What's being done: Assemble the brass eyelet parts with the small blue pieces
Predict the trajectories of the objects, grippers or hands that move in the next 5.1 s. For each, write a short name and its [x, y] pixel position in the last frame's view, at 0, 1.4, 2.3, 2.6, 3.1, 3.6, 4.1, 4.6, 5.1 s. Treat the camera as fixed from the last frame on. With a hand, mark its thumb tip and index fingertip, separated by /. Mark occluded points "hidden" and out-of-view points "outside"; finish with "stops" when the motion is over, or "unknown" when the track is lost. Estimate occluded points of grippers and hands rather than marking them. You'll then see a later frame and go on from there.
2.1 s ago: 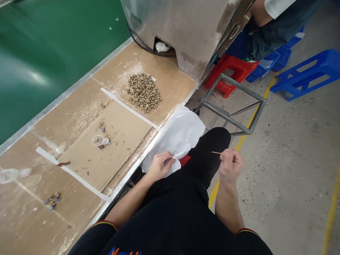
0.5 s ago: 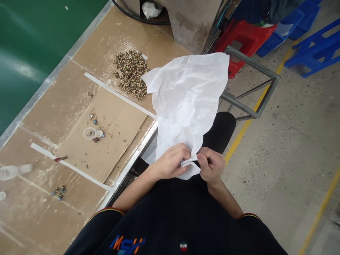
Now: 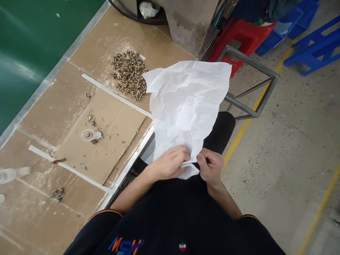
white tissue paper sheet: [186, 110] [185, 117] [196, 116] [194, 116] [192, 113] [190, 108] [181, 108] [188, 106] [188, 117]
left hand: [186, 161]/[187, 167] [194, 163]/[192, 166] [194, 166]/[191, 169] [193, 166]/[188, 172] [194, 164]/[189, 168] [193, 164]/[189, 170] [195, 166]/[189, 167] [192, 165]/[185, 170] [196, 169]/[184, 169]
right hand: [195, 152]/[197, 165] [200, 156]/[202, 167] [199, 155]/[200, 166] [198, 155]/[200, 167] [199, 155]/[203, 169] [199, 155]/[202, 169] [199, 155]/[200, 168] [198, 156]/[197, 167] [202, 156]/[204, 168]

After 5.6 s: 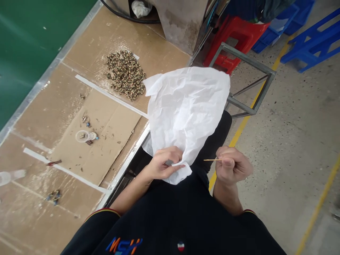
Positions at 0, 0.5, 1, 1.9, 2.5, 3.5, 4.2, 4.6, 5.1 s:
white tissue paper sheet: [186, 113] [200, 104] [195, 118] [190, 127] [191, 127] [182, 132] [188, 127] [189, 127] [180, 128]
thin wooden stick: [212, 160] [202, 159] [195, 157] [191, 152] hidden [185, 152] hidden hidden [212, 155]
left hand: [185, 166]/[175, 167] [185, 163]/[181, 165] [187, 159]/[186, 155] [187, 154]/[183, 156] [190, 156]/[179, 163] [182, 155]/[182, 159] [187, 157]/[178, 164] [190, 165]/[179, 168] [179, 152]/[176, 157]
right hand: [224, 157]/[217, 162] [208, 157]/[204, 160] [198, 154]/[197, 159] [192, 149]/[191, 155] [195, 147]/[198, 159] [188, 150]/[186, 155] [193, 149]/[194, 157] [196, 151]/[196, 157] [221, 149]/[217, 153]

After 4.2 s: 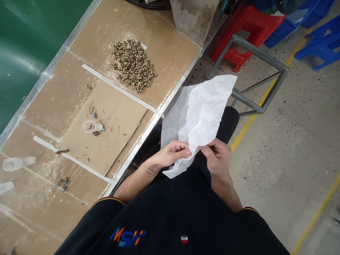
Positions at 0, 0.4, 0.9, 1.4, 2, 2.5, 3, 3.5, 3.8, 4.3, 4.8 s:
white tissue paper sheet: [195, 122] [197, 121] [187, 122] [199, 123] [195, 118] [186, 116] [190, 119] [194, 131] [193, 130] [191, 131] [189, 131]
thin wooden stick: hidden hidden [220, 151] [209, 149] hidden hidden hidden hidden hidden hidden [202, 148]
left hand: [194, 152]/[184, 159] [198, 159]/[185, 162] [186, 146]/[181, 152] [196, 152]/[193, 146] [196, 149]/[199, 150] [195, 145]/[189, 148] [194, 145]/[186, 150] [203, 145]/[194, 151] [202, 145]/[194, 150] [199, 145]/[191, 151] [197, 145]/[188, 151]
right hand: [200, 144]/[200, 152] [203, 146]/[203, 153] [230, 145]/[226, 149] [216, 147]/[212, 147] [206, 142]/[204, 145] [200, 141]/[198, 146] [201, 143]/[203, 155] [205, 146]/[202, 152] [204, 145]/[206, 156] [203, 146]/[200, 152] [200, 147]/[199, 150]

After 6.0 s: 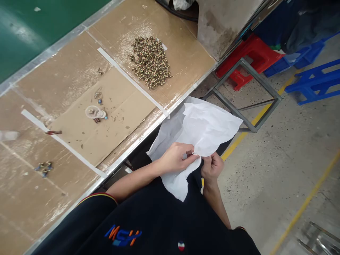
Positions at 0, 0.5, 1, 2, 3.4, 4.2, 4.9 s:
white tissue paper sheet: [192, 135] [189, 137] [187, 139] [201, 141] [191, 145] [183, 142] [176, 112]
thin wooden stick: hidden [204, 154] [206, 159] [212, 158] [218, 166] [211, 168] [209, 162]
left hand: [197, 156]/[187, 159] [199, 154]/[188, 157] [197, 157]/[187, 162] [193, 158]/[187, 159] [192, 154]/[189, 141] [193, 151]/[190, 152] [184, 115]/[182, 114]
right hand: [206, 152]/[203, 162] [203, 153]/[201, 156] [206, 155]/[205, 159] [215, 156]/[214, 162] [222, 167]/[224, 178] [214, 169]/[219, 180] [214, 161]/[210, 170]

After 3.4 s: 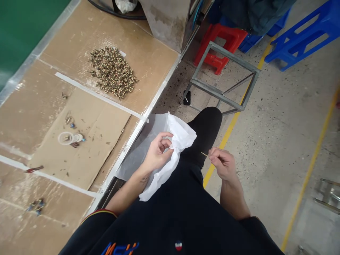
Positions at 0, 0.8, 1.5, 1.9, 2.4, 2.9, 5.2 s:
white tissue paper sheet: [162, 145] [158, 143] [160, 113] [157, 101] [164, 102] hidden hidden
thin wooden stick: [206, 155] [201, 159] [199, 154] [201, 140] [185, 125] [173, 118] [136, 104]
left hand: [178, 151]/[173, 139] [180, 147]/[178, 149] [170, 113]/[169, 113] [166, 104]/[162, 104] [173, 134]/[169, 140] [197, 209]/[203, 185] unknown
right hand: [209, 155]/[215, 166] [203, 159]/[211, 168] [203, 151]/[202, 160] [204, 137]/[203, 145] [187, 124]/[185, 129] [171, 129]/[173, 129] [136, 103]/[136, 105]

